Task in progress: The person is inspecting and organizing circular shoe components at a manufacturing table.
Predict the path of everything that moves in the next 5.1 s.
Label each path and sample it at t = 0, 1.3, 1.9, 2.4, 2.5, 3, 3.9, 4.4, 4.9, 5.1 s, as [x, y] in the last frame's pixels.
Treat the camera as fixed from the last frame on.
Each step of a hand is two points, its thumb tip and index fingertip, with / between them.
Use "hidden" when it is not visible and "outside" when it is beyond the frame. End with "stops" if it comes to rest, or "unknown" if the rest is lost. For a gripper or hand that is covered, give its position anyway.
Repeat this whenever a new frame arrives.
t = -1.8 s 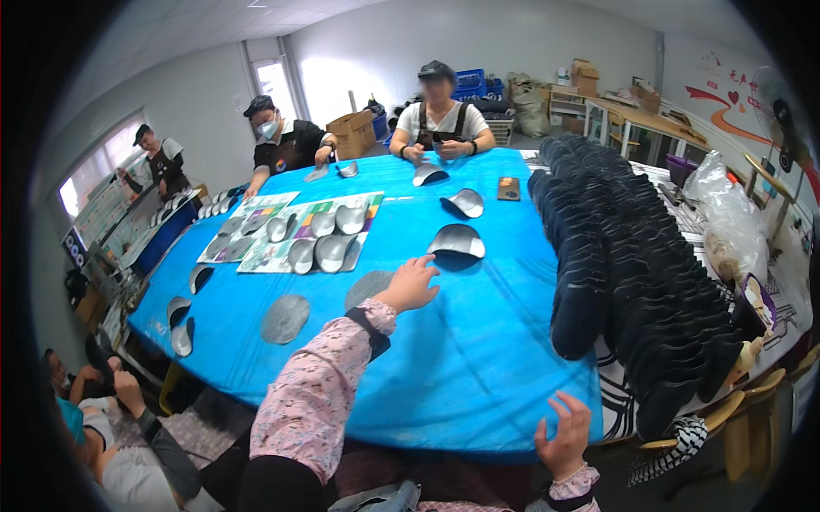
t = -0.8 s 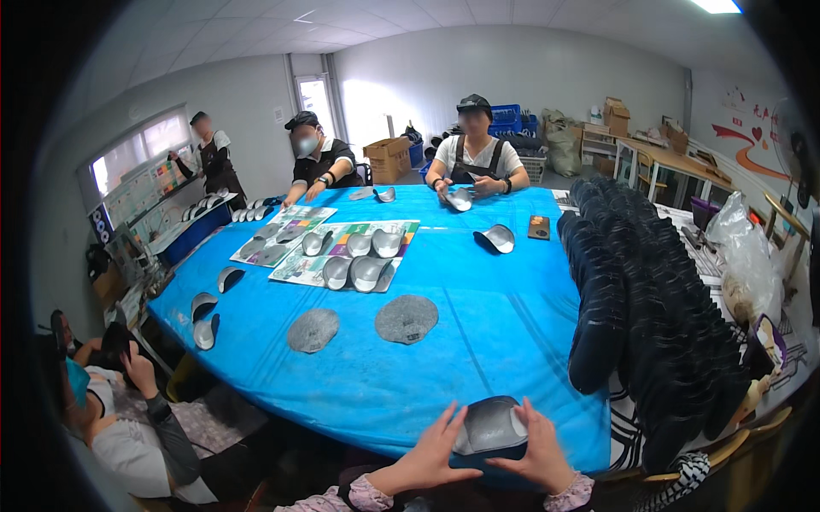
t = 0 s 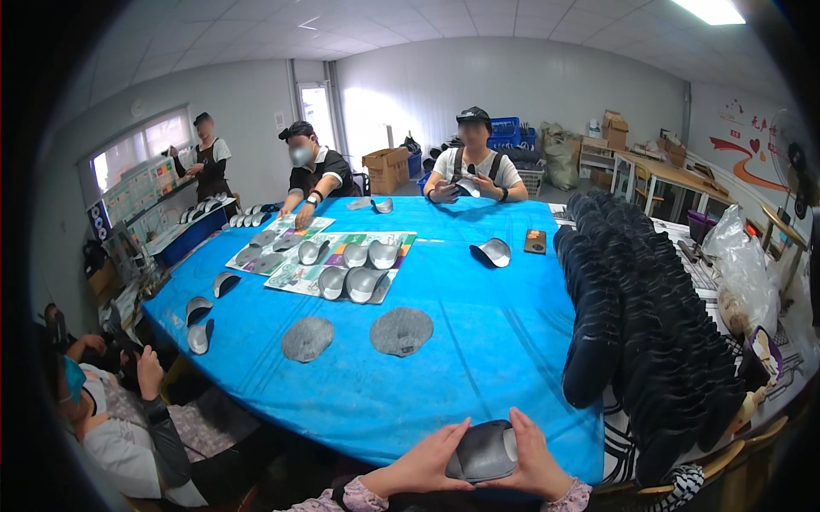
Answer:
round gray felt piece: [401, 332] [401, 332] [401, 332] [401, 332] [401, 332] [401, 332] [401, 332] [401, 332] [404, 334] [411, 363]
left hand: [472, 485]/[468, 417] [445, 472]/[460, 416] [462, 478]/[464, 419] [466, 475]/[467, 420] stops
right hand: [482, 479]/[517, 409] [483, 481]/[512, 408] [485, 484]/[514, 411] [489, 484]/[517, 409] [488, 482]/[518, 410] [490, 481]/[523, 409] [532, 435]/[529, 408] [525, 433]/[524, 409] stops

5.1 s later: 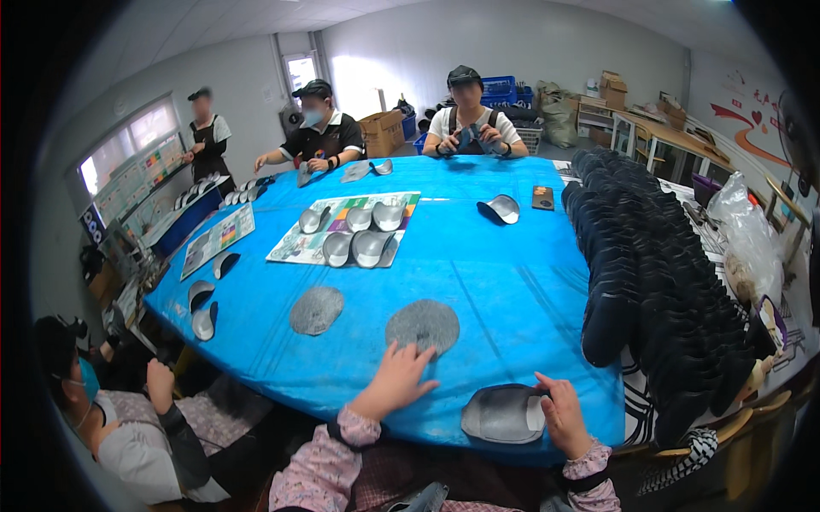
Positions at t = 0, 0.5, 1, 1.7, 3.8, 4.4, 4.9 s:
right hand: [539, 398]/[537, 373] [554, 389]/[554, 381] [550, 389]/[553, 385] [554, 386]/[560, 383] unknown

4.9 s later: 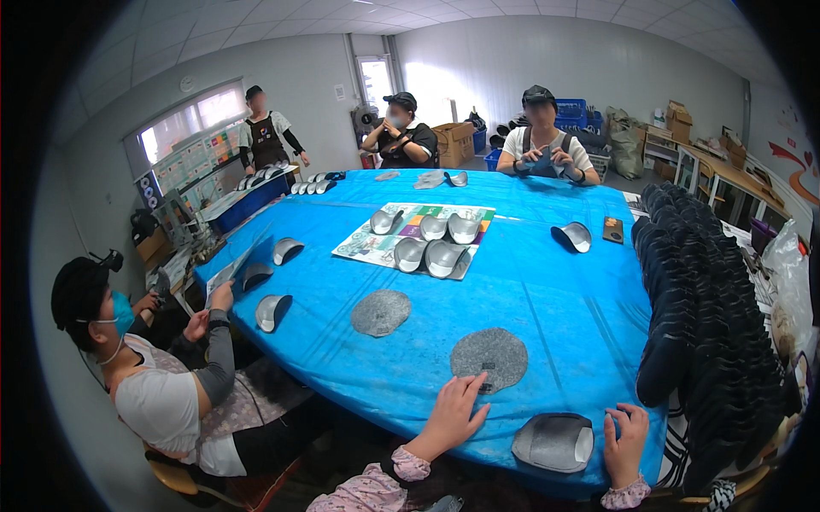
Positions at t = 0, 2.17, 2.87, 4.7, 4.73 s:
round gray felt piece: [489, 360] [489, 360] [489, 374] [528, 454] [527, 451]
right hand: [604, 420]/[610, 413] [613, 415]/[617, 422] [625, 417]/[622, 432] [547, 460]/[556, 444] [545, 461]/[556, 445]

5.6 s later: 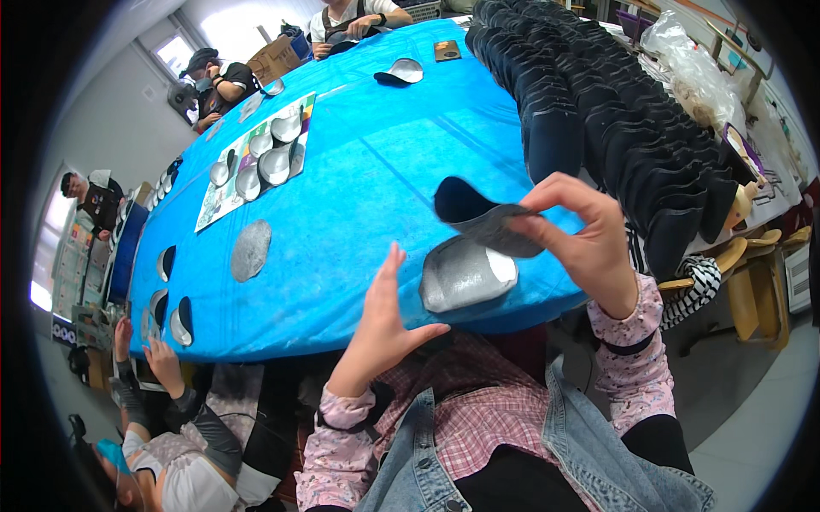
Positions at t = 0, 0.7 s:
curved black and silver shoe piece: [468, 274] [493, 237]
round gray felt piece: [487, 220] [561, 229]
left hand: [446, 330]/[390, 240] [521, 269]/[480, 210]
right hand: [512, 225]/[518, 214] [576, 220]/[576, 217]

